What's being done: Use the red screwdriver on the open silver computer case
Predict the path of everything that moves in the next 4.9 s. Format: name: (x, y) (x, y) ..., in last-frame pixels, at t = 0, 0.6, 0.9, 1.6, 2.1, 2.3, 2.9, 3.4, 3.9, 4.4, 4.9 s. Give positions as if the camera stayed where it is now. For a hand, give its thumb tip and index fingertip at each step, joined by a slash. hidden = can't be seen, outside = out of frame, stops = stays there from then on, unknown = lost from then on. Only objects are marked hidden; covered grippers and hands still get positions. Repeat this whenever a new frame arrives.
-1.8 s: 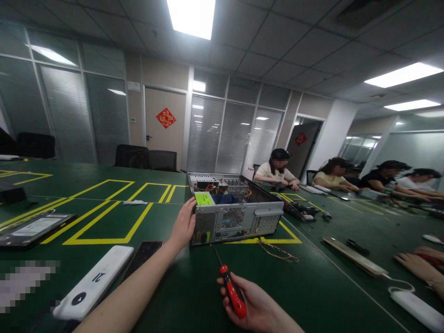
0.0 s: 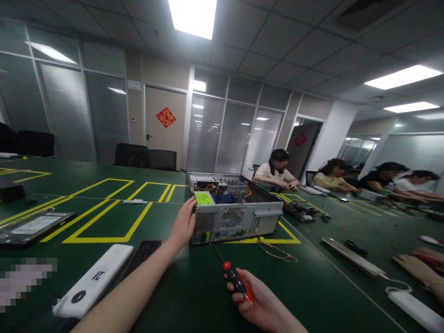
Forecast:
red and black screwdriver: (232, 276) (232, 277) (233, 276) (232, 277) (233, 276) (232, 278) (235, 274) (239, 255) stops
right hand: (235, 270)/(229, 276) (235, 270)/(228, 279) (234, 270)/(231, 281) (233, 272)/(229, 281) (232, 274)/(233, 279) (232, 271)/(229, 282) (238, 268)/(231, 273) (241, 250)/(233, 250) stops

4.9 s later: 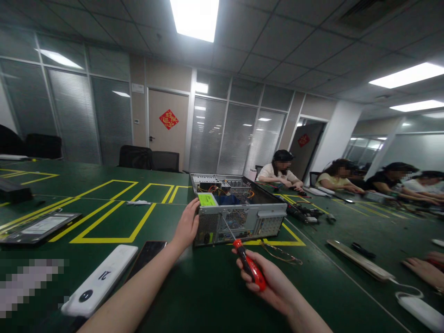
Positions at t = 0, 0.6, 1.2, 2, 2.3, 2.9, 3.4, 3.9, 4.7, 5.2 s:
red and black screwdriver: (243, 255) (241, 249) (231, 252) (233, 253) (237, 254) (239, 254) (234, 262) (214, 284) stops
right hand: (245, 251)/(237, 250) (249, 258)/(234, 252) (246, 270)/(227, 252) (245, 269)/(227, 257) (244, 259)/(231, 258) (248, 259)/(235, 262) (242, 269)/(230, 273) (217, 292)/(213, 298) (217, 289)/(213, 293) (209, 296)/(212, 290)

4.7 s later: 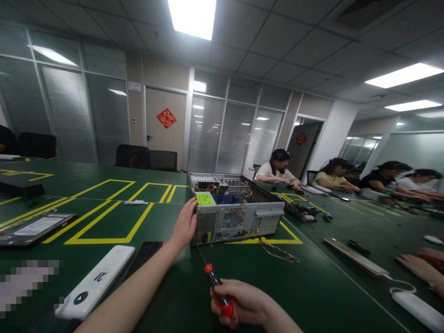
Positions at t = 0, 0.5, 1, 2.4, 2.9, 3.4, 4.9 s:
red and black screwdriver: (214, 279) (212, 281) (206, 282) (201, 285) (211, 280) (201, 284) (221, 265)
right hand: (215, 287)/(212, 292) (207, 295)/(210, 289) (208, 304)/(202, 290) (214, 314)/(199, 291) (210, 292)/(207, 290) (210, 308)/(198, 290) (219, 276)/(214, 276)

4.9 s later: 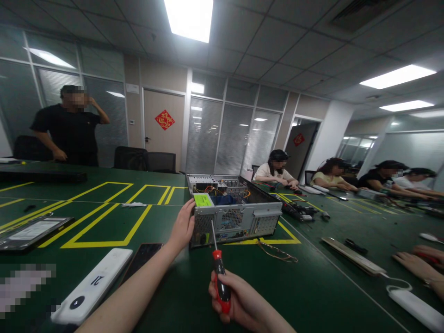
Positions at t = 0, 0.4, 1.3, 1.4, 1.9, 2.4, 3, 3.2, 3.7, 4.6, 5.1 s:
red and black screwdriver: (219, 266) (224, 262) (224, 261) (224, 261) (230, 259) (236, 256) stops
right hand: (217, 278)/(212, 278) (222, 266)/(217, 271) (222, 266)/(217, 271) (222, 266)/(217, 270) (228, 256)/(224, 270) (238, 248)/(235, 260) (236, 250)/(234, 263) (236, 250)/(227, 260) stops

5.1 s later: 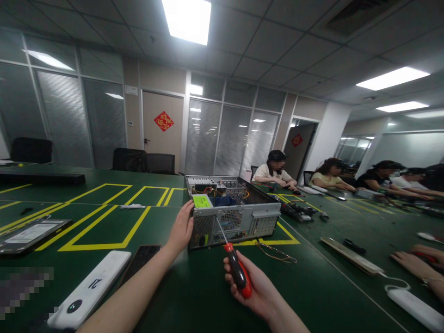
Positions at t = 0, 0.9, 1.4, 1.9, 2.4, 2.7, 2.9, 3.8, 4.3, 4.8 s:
red and black screwdriver: (233, 259) (236, 257) (232, 260) (235, 257) (235, 258) (234, 258) (235, 257) (234, 258) (214, 283) (213, 284)
right hand: (235, 251)/(227, 260) (236, 252)/(235, 259) (235, 251)/(226, 259) (236, 252)/(233, 260) (236, 251)/(232, 260) (237, 250)/(228, 258) (236, 252)/(232, 260) (236, 249)/(229, 255) (216, 271)/(206, 285) (215, 272)/(206, 285)

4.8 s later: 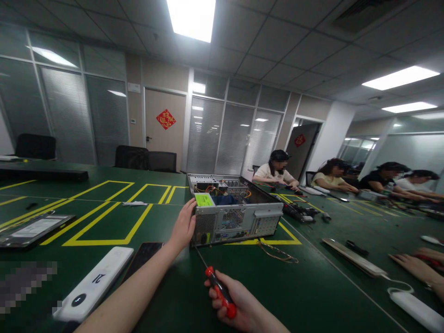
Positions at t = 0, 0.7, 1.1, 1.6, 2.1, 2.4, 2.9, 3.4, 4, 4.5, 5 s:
right hand: (217, 270)/(207, 283) (209, 278)/(208, 284) (211, 276)/(209, 282) (215, 270)/(207, 281) (213, 273)/(201, 285) (212, 275)/(207, 285) stops

